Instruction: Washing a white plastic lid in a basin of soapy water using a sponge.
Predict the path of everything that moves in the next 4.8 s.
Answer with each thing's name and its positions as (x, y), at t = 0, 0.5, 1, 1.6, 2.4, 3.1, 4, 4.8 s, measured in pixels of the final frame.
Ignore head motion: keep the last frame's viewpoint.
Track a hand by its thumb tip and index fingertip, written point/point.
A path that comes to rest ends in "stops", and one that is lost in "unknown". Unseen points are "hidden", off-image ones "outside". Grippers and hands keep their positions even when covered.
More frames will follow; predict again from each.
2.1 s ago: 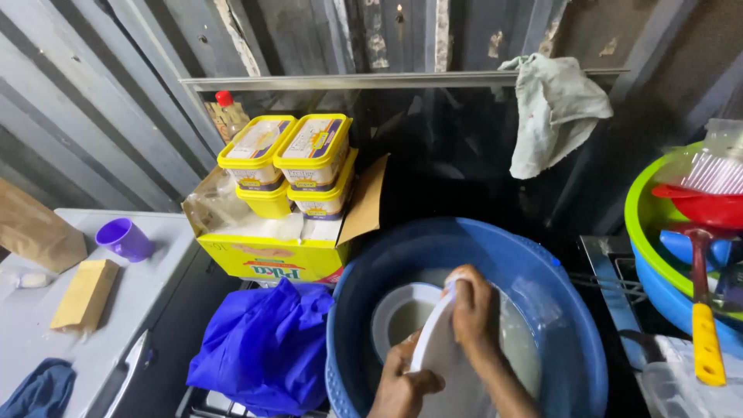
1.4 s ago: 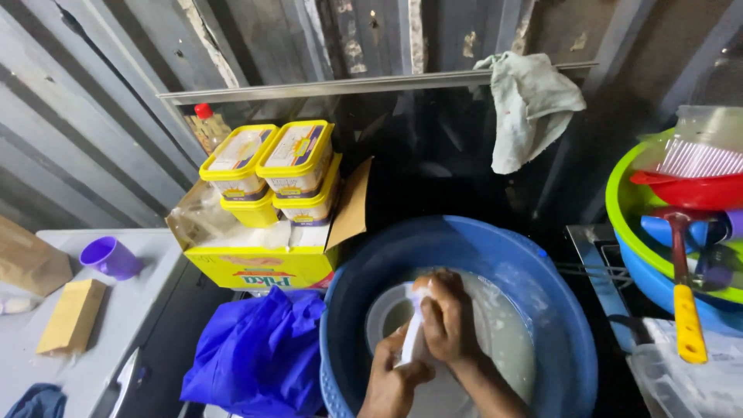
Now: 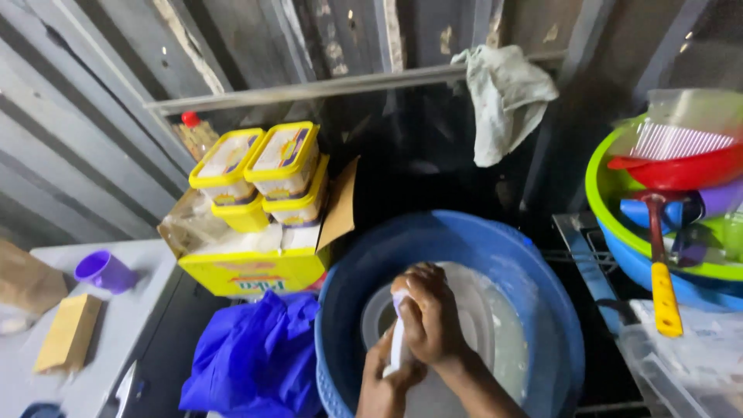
white plastic lid: (398, 344) (402, 341) (423, 342) (405, 334) (400, 324) (399, 332) (414, 329) (405, 327)
purple sponge cloth: (401, 298) (405, 292) (416, 319) (427, 312) (423, 300) (425, 304) (381, 342) (388, 327)
left hand: (420, 373)/(403, 318) (416, 372)/(416, 321) (383, 327)/(392, 306) (356, 323)/(369, 305) (349, 321)/(359, 302) (367, 328)/(368, 305) (362, 324)/(369, 307) (359, 320)/(369, 306)
right hand: (406, 296)/(396, 297) (414, 294)/(401, 285) (409, 325)/(413, 300) (429, 322)/(430, 285) (435, 322)/(425, 290) (435, 336)/(422, 299) (407, 371)/(379, 341) (416, 365)/(391, 330)

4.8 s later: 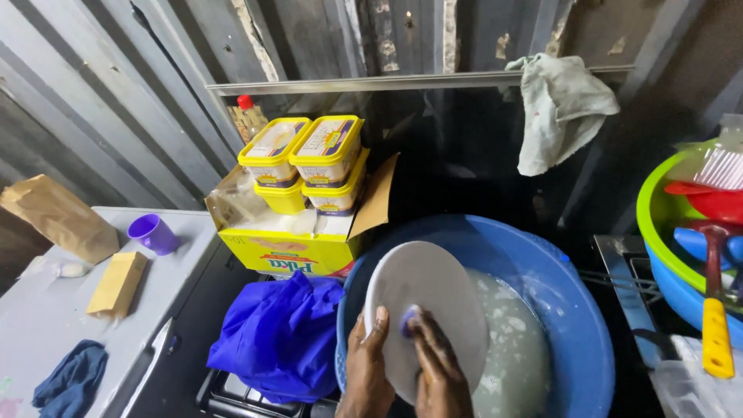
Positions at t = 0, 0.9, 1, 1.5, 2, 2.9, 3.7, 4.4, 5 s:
white plastic lid: (426, 323) (427, 325) (411, 310) (435, 325) (426, 323) (469, 344) (452, 323) (447, 299) (467, 315)
purple sponge cloth: (410, 320) (475, 284) (463, 311) (436, 300) (459, 310) (439, 293) (431, 303) (473, 322) (538, 271)
left hand: (382, 309)/(393, 298) (385, 312)/(399, 294) (368, 300)/(380, 274) (383, 306)/(404, 291) (374, 307)/(389, 288) (433, 341)/(434, 303) (414, 319)/(416, 290) (402, 279)/(414, 262) (422, 304)/(422, 286)
right hand: (433, 361)/(412, 323) (482, 303)/(477, 267) (471, 341)/(468, 297) (450, 328)/(437, 287) (475, 339)/(462, 296) (457, 319)/(439, 281) (445, 326)/(430, 290) (475, 331)/(465, 300) (516, 292)/(545, 257)

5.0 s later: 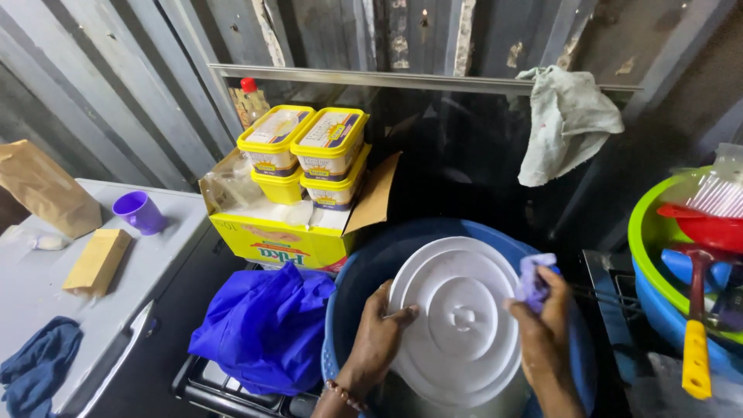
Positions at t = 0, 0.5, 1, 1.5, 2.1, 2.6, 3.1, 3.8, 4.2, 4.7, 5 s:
white plastic lid: (460, 319) (465, 337) (464, 337) (452, 352) (437, 357) (442, 365) (439, 362) (435, 363) (439, 368) (435, 358) (443, 363)
purple sponge cloth: (533, 281) (434, 303) (426, 311) (442, 300) (445, 302) (424, 327) (412, 331) (464, 326) (428, 323) (462, 308) (407, 305)
left hand: (417, 305)/(418, 287) (423, 353)/(429, 305) (420, 357)/(427, 304) (403, 382)/(410, 344) (396, 382)/(395, 336) (399, 380)/(398, 334) (396, 375)/(400, 338) (392, 367)/(391, 330) (393, 366)/(401, 340) (389, 365)/(398, 338) (395, 371)/(401, 350)
right hand: (509, 300)/(540, 267) (446, 308)/(435, 292) (431, 324)/(424, 309) (449, 298)/(448, 300) (446, 302)/(452, 300) (433, 323)/(428, 313) (427, 345)/(406, 349) (468, 335)/(460, 318) (442, 328)/(420, 320) (469, 304)/(465, 291) (420, 320)/(398, 305)

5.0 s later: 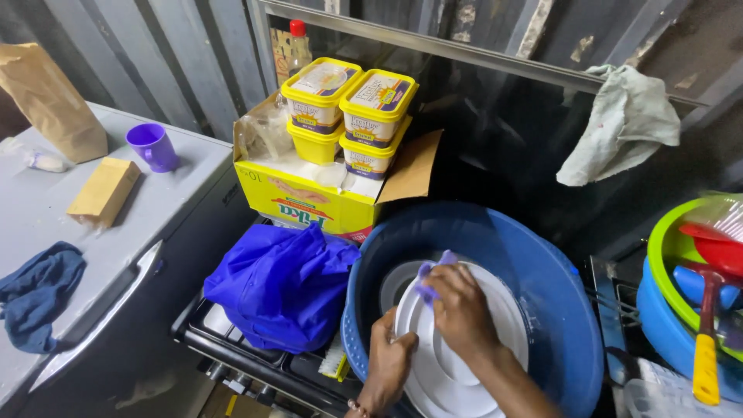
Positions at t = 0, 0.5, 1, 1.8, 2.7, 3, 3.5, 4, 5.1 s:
white plastic lid: (462, 339) (463, 344) (438, 319) (464, 340) (475, 320) (465, 306) (475, 331) (463, 316) (462, 321)
purple sponge cloth: (432, 280) (429, 287) (467, 352) (459, 284) (453, 247) (479, 247) (434, 277) (461, 245) (470, 258)
left hand: (413, 341)/(420, 322) (416, 344)/(422, 323) (409, 333)/(407, 302) (438, 302)/(440, 290) (437, 296)/(430, 270) (427, 296)/(420, 282) (431, 300)/(423, 293) (424, 304)/(422, 291) (419, 304)/(411, 282)
right hand: (442, 296)/(424, 278) (445, 304)/(421, 284) (469, 341)/(467, 346) (465, 269)/(453, 263) (459, 248)/(448, 233) (482, 239)/(488, 227) (440, 266)/(430, 253) (462, 246)/(462, 229) (473, 254)/(470, 245)

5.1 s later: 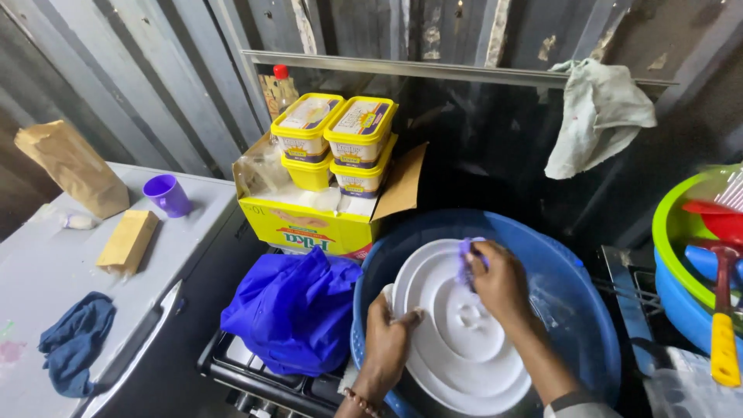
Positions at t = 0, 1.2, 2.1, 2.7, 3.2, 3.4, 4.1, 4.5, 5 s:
white plastic lid: (464, 323) (457, 328) (440, 292) (451, 290) (429, 292) (424, 295) (430, 290) (435, 289) (436, 280)
purple sponge cloth: (469, 260) (440, 281) (428, 273) (488, 267) (504, 280) (556, 273) (454, 306) (451, 299) (460, 292)
left hand: (420, 311)/(411, 291) (415, 316)/(414, 303) (409, 309)/(411, 299) (411, 305)/(409, 285) (389, 300)/(383, 281) (383, 298)/(375, 276) (397, 299)/(379, 274) (406, 308)/(399, 282) (414, 312)/(413, 291)
right hand: (472, 256)/(468, 247) (455, 295)/(439, 282) (442, 276)/(442, 270) (491, 264)/(492, 265) (517, 275)/(523, 265) (557, 261)/(570, 238) (452, 309)/(448, 297) (455, 304)/(447, 296) (458, 292)/(451, 285)

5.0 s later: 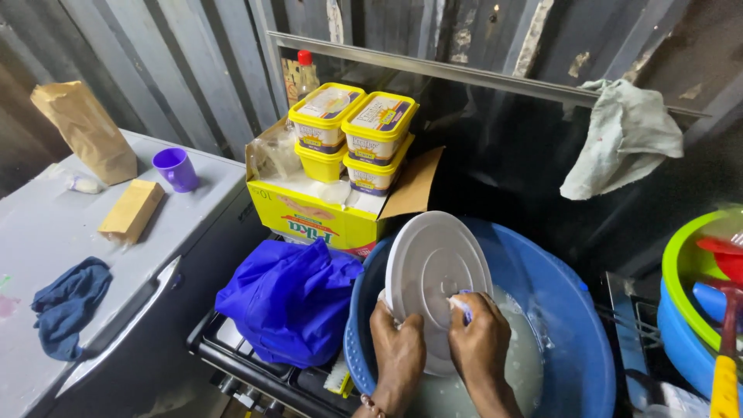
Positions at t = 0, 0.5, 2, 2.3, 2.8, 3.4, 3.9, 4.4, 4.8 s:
white plastic lid: (439, 291) (442, 298) (438, 295) (435, 296) (449, 309) (446, 303) (451, 305) (432, 288) (439, 302)
purple sponge cloth: (461, 305) (450, 306) (464, 312) (463, 316) (447, 306) (460, 283) (444, 305) (423, 313) (454, 282)
left hand: (414, 321)/(415, 299) (413, 320)/(409, 295) (410, 318)/(409, 294) (411, 328)/(408, 301) (421, 337)/(421, 323) (408, 323)/(411, 305) (414, 330)/(415, 304) (397, 316)/(397, 293) (400, 328)/(404, 301)
right hand: (459, 306)/(453, 298) (451, 311)/(451, 313) (464, 314)/(461, 305) (458, 313)/(458, 307) (444, 302)/(445, 301) (462, 284)/(454, 275) (451, 287)/(447, 283) (432, 314)/(417, 306) (466, 285)/(451, 270)

